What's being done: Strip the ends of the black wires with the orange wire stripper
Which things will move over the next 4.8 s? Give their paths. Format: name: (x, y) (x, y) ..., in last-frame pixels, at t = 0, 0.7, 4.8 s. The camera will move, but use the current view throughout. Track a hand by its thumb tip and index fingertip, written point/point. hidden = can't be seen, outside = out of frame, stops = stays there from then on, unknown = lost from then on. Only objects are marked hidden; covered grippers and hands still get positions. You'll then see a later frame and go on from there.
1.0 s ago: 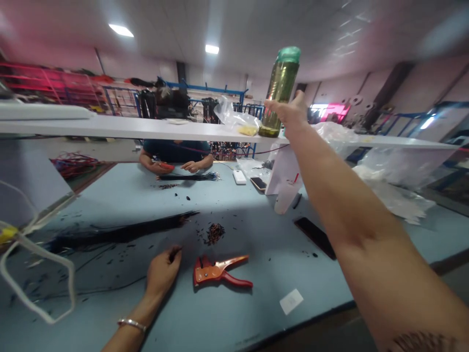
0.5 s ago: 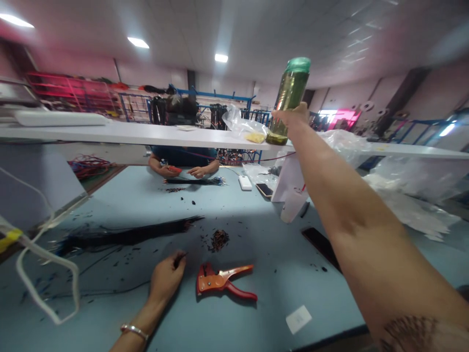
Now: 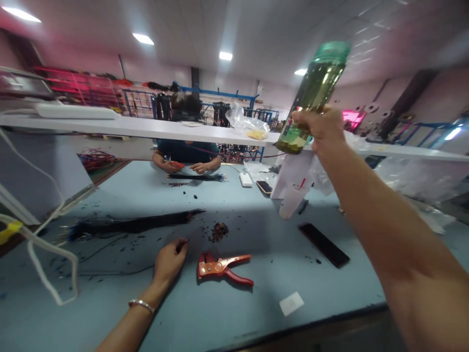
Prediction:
green translucent water bottle: (312, 98) outside (253, 350)
right hand: (292, 115)/(301, 111) outside/(229, 339) (254, 344)/(274, 308)

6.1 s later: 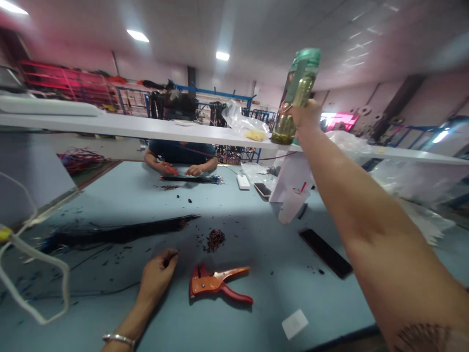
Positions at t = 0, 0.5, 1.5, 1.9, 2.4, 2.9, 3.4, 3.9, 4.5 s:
green translucent water bottle: (311, 99) (294, 104) stops
orange wire stripper: (216, 284) (216, 284) (214, 284) (221, 267) (241, 260) (235, 270) (222, 284) stops
single thin black wire: (114, 290) (112, 293) (117, 292) (116, 293) (129, 286) (134, 283) (137, 289) (141, 289) (143, 289)
left hand: (177, 255)/(180, 255) (178, 254)/(181, 254) (185, 262)/(187, 254) (183, 261)/(191, 254) (194, 266)/(200, 259) (192, 262)/(194, 262) (192, 264)/(195, 265) (196, 268)/(199, 268) (197, 267)/(199, 270)

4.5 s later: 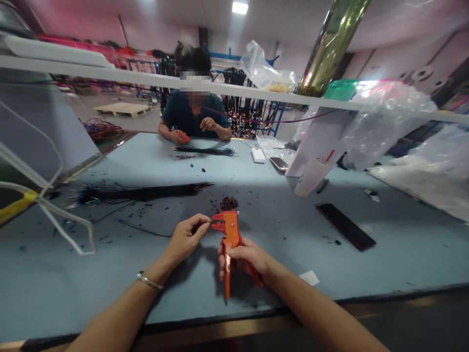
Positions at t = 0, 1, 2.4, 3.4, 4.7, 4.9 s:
orange wire stripper: (232, 240) (233, 245) (232, 244) (231, 244) (239, 230) (248, 221)
right hand: (228, 254)/(220, 253) (221, 259)/(224, 261) (221, 258)/(225, 259) (217, 257)/(225, 262) (233, 241)/(229, 237) (239, 240)/(239, 233)

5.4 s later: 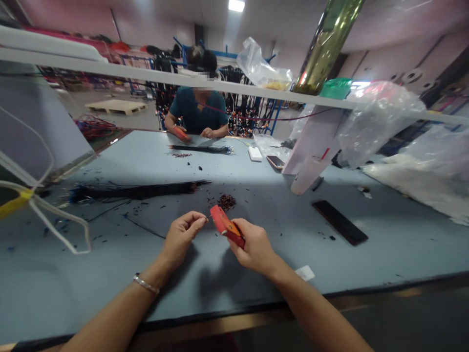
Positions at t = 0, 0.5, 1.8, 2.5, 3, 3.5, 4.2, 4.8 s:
orange wire stripper: (229, 228) (229, 228) (220, 234) (219, 227) (218, 223) (223, 218) (248, 202) (257, 201)
single thin black wire: (158, 235) (160, 239) (165, 240) (166, 241) (165, 241) (162, 241) (149, 240) (149, 239)
left hand: (206, 218)/(206, 223) (210, 226)/(209, 234) (219, 234)/(217, 233) (218, 226)/(212, 233) (217, 222)/(214, 227) (218, 219)/(215, 224) (205, 214)/(204, 219) (205, 215)/(205, 220)
right hand: (232, 240)/(228, 230) (226, 250)/(219, 240) (227, 242)/(223, 231) (225, 236)/(225, 231) (223, 230)/(227, 227) (228, 226)/(231, 220) (241, 210)/(239, 212) (254, 220)/(239, 205)

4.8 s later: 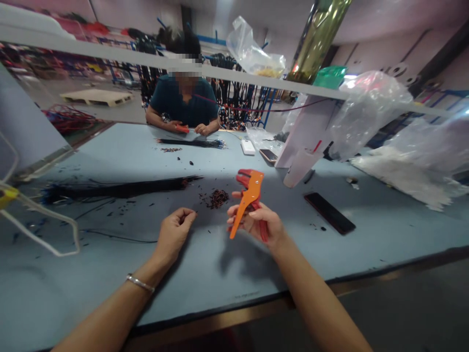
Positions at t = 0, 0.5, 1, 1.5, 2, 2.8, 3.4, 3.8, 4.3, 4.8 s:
orange wire stripper: (250, 197) (224, 250) (226, 237) (212, 236) (213, 230) (212, 215) (225, 207) (242, 215) (272, 206) (287, 226)
single thin black wire: (136, 241) (121, 242) (127, 242) (118, 243) (111, 247) (33, 291) (89, 275) (91, 273) (88, 271) (114, 248)
left hand: (197, 212)/(197, 218) (182, 208)/(182, 211) (186, 208)/(186, 210) (178, 205)/(179, 207) (171, 204)/(173, 206) (142, 200)/(144, 200) (177, 211)/(179, 211) (177, 212)/(178, 212) (173, 210)/(173, 208) (169, 205)/(166, 202)
right hand: (247, 215)/(231, 201) (236, 255)/(233, 246) (236, 240)/(236, 231) (219, 245)/(220, 226) (223, 243)/(221, 221) (221, 232)/(217, 215) (236, 219)/(234, 202) (255, 223)/(248, 210) (284, 218)/(282, 204) (299, 240)/(296, 225)

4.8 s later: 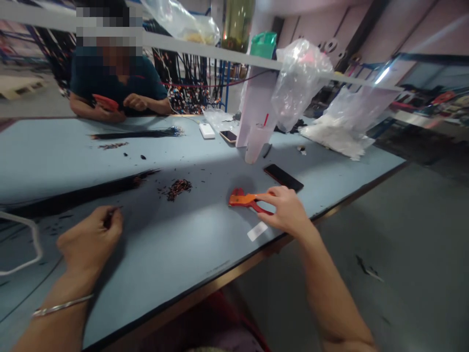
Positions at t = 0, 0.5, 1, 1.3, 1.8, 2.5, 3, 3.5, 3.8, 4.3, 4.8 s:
orange wire stripper: (247, 200) (253, 188) (287, 197) (245, 189) (234, 177) (214, 176) (262, 183) (270, 186) (223, 184) (276, 188) (235, 185)
single thin black wire: (44, 280) (33, 286) (57, 271) (40, 290) (39, 292) (36, 298) (40, 291) (64, 267) (60, 270) (47, 287) (40, 289)
left hand: (116, 212)/(113, 208) (109, 214)/(108, 210) (122, 209)/(117, 207) (123, 212)/(120, 210) (124, 214)/(124, 213) (131, 212)/(132, 211) stops
right hand: (258, 210)/(255, 197) (265, 198)/(264, 184) (296, 208)/(294, 197) (255, 198)/(252, 185) (244, 187)/(241, 175) (229, 182)/(217, 173) (275, 189)/(269, 176) (282, 193)/(276, 183) (236, 191)/(231, 179) (289, 194)/(283, 184) (245, 193)/(243, 188)

